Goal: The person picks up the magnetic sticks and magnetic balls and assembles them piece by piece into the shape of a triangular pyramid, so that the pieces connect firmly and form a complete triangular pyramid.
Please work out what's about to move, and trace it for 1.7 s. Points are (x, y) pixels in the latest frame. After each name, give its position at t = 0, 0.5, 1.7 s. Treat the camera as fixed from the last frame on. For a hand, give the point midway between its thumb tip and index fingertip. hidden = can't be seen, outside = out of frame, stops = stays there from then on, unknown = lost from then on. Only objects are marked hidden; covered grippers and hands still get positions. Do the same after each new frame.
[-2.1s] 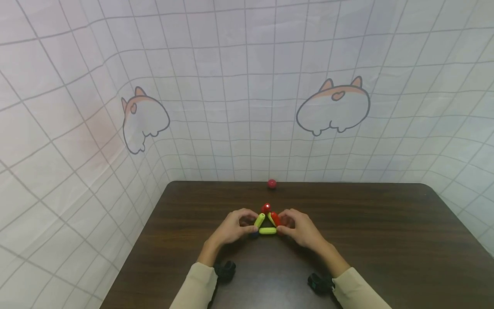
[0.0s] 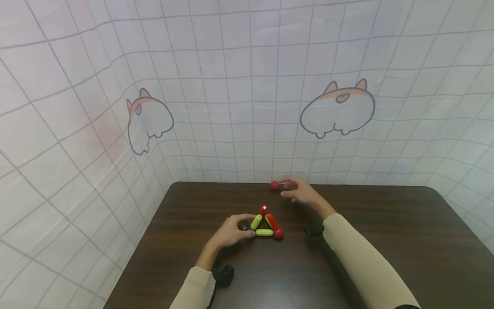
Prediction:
red magnetic ball: (275, 185) (275, 185) (299, 208)
right hand: (279, 186) (271, 185) (293, 206)

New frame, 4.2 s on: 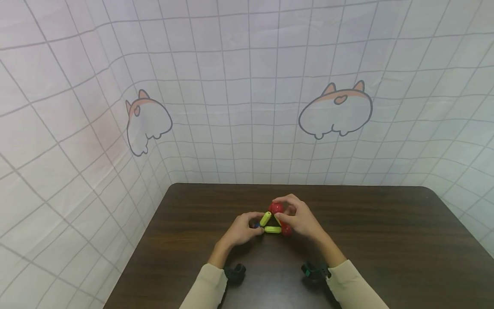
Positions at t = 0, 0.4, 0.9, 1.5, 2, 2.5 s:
right hand: (273, 206) (273, 206) (272, 206) (271, 207) (276, 211) (284, 221)

